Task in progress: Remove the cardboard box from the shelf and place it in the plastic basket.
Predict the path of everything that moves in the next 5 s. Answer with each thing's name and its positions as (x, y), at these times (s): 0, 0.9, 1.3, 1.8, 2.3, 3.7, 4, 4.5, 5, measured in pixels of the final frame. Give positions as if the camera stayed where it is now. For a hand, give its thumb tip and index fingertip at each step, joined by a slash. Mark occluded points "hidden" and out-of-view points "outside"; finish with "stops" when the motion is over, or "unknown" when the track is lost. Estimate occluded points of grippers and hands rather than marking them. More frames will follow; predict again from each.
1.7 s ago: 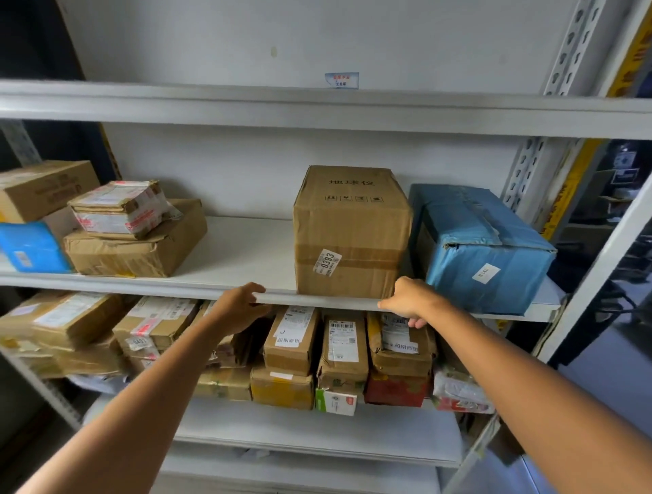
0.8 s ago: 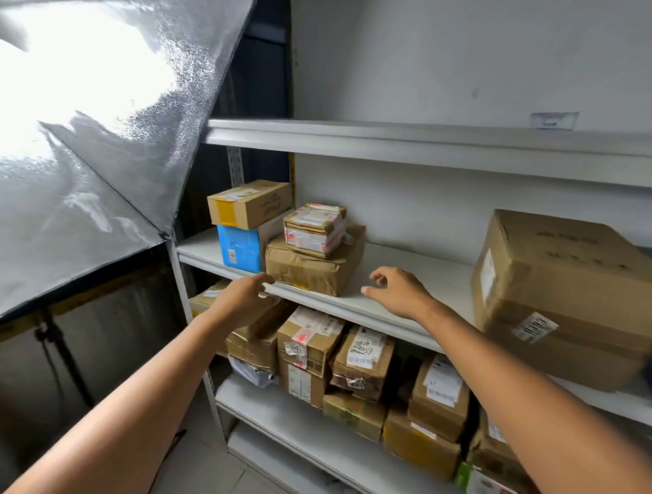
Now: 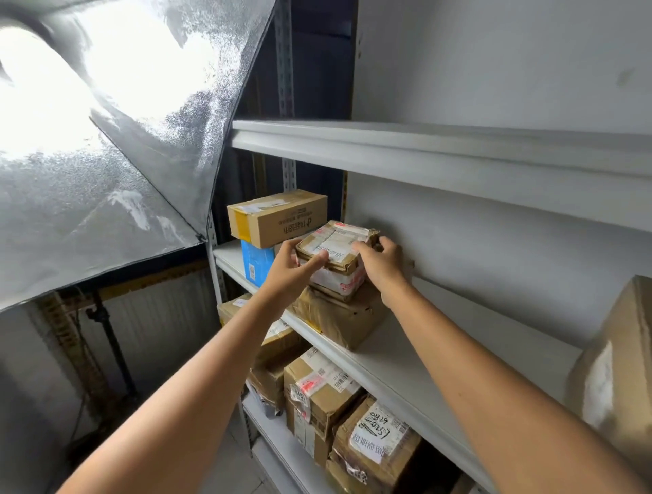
small cardboard box with red and white tape: (337, 258) outside hidden hidden hidden hidden hidden hidden hidden
left hand: (330, 254)/(310, 239) outside unknown
right hand: (356, 242)/(363, 242) outside unknown

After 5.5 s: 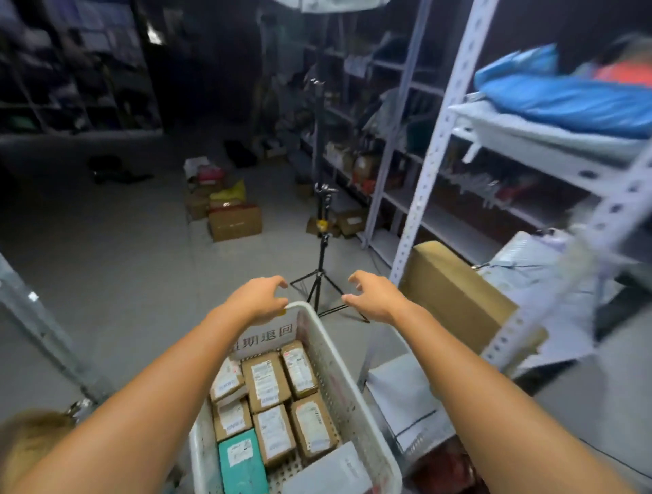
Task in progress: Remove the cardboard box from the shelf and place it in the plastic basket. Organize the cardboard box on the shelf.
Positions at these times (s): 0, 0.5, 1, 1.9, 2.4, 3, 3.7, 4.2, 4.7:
left hand: (288, 298)/(286, 283) (506, 354)/(502, 327) outside unknown
right hand: (344, 295)/(352, 281) (628, 400)/(626, 368) outside unknown

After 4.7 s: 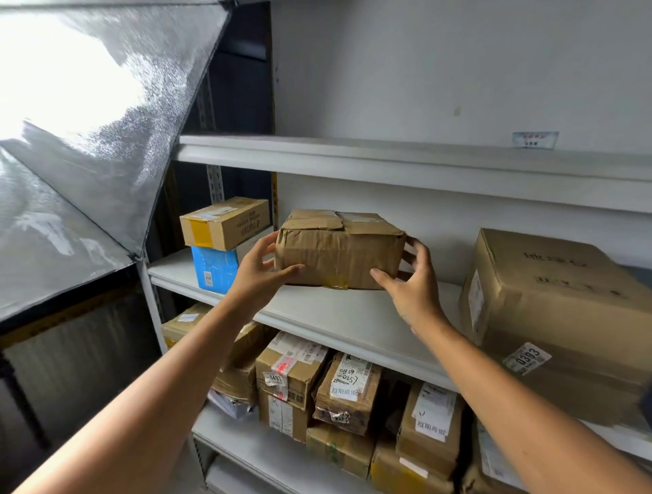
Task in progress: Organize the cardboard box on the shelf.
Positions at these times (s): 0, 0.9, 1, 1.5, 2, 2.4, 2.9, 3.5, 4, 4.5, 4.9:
crumpled brown cardboard box: (339, 250) (348, 251) (347, 252) (334, 252) (319, 247) (319, 250) (332, 246) (417, 242) (446, 231) (581, 262) (593, 264)
left hand: (303, 267)/(285, 233) (319, 267)/(298, 230) (319, 268)/(299, 230) (305, 259)/(282, 230) (292, 264)/(271, 236) (284, 262)/(267, 233) (303, 259)/(285, 230) (373, 258)/(357, 223) (411, 244)/(388, 203) (557, 294)/(530, 237) (551, 309)/(524, 261)
right hand: (372, 271)/(400, 241) (386, 265)/(403, 237) (386, 265)/(402, 237) (367, 264)/(384, 243) (350, 269)/(376, 239) (341, 279)/(367, 245) (356, 272)/(387, 248) (443, 266)/(480, 247) (508, 258)/(547, 233) outside outside

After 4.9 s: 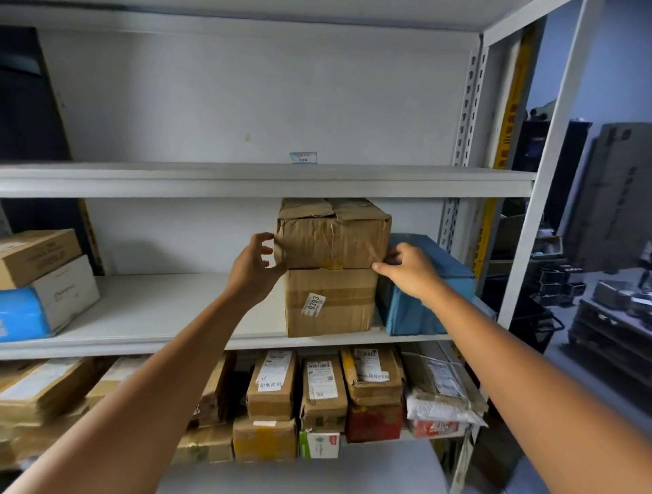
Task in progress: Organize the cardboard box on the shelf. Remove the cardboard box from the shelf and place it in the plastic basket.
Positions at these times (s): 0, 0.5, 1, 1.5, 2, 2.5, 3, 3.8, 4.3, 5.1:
flat cardboard box with yellow tape: (35, 257) (35, 257) (35, 257) (35, 257) (12, 260) (3, 259) outside outside outside hidden
left hand: (288, 262)/(272, 237) (209, 343)/(204, 327) (39, 357)/(32, 344) outside outside outside outside outside outside unknown
right hand: (372, 265)/(385, 255) (310, 351)/(317, 332) (168, 330)/(178, 315) (52, 288)/(70, 277) (29, 242)/(54, 238) (13, 246)/(35, 242) outside outside outside unknown

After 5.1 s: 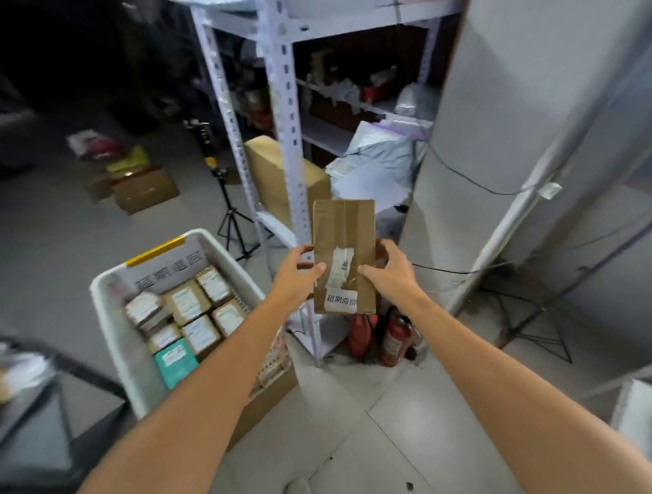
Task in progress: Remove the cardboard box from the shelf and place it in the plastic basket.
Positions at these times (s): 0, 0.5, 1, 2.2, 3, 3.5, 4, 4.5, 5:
flat cardboard box with yellow tape: (344, 257) (220, 269) (174, 267) (180, 294) (177, 295) (179, 297) (179, 297) hidden hidden
left hand: (323, 262)/(316, 248) (200, 278)/(193, 269) (160, 281)/(150, 269) (172, 306)/(163, 302) (169, 307)/(161, 306) (138, 281)/(138, 277) (146, 218)/(146, 211) (279, 200)/(278, 190) (476, 172)/(477, 162)
right hand: (359, 265)/(370, 245) (235, 273)/(239, 253) (183, 266)/(190, 253) (189, 290)/(190, 283) (185, 290)/(189, 284) (183, 258)/(188, 252) (194, 213)/(204, 204) (358, 193)/(369, 182) (590, 207)/(605, 209)

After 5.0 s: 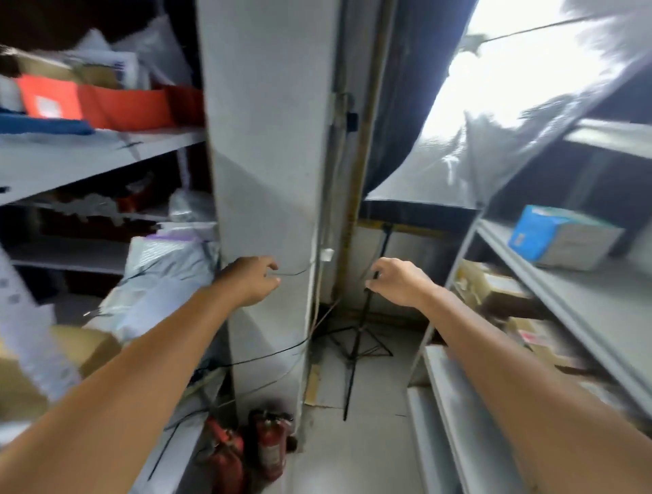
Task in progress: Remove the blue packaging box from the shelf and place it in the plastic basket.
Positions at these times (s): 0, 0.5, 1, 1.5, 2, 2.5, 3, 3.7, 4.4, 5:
blue and teal packaging box: (562, 238) (562, 238) (562, 238) (562, 238) (553, 233) (552, 232) (538, 230) (447, 257) (321, 339) (178, 483)
left hand: (280, 279)/(276, 268) (390, 260)/(391, 252) (481, 242)/(479, 234) (513, 232)/(507, 220) (532, 220)/(523, 202) (535, 221)/(532, 208) (518, 231)/(520, 211) (435, 250)/(428, 244) (298, 338)/(284, 335) outside
right hand: (365, 280)/(371, 275) (484, 291)/(492, 287) (563, 265)/(574, 261) (574, 240)/(588, 240) (573, 215)/(591, 226) (570, 221)/(587, 223) (552, 230)/(578, 226) (463, 264)/(478, 247) (330, 340)/(343, 317) (196, 476)/(201, 437)

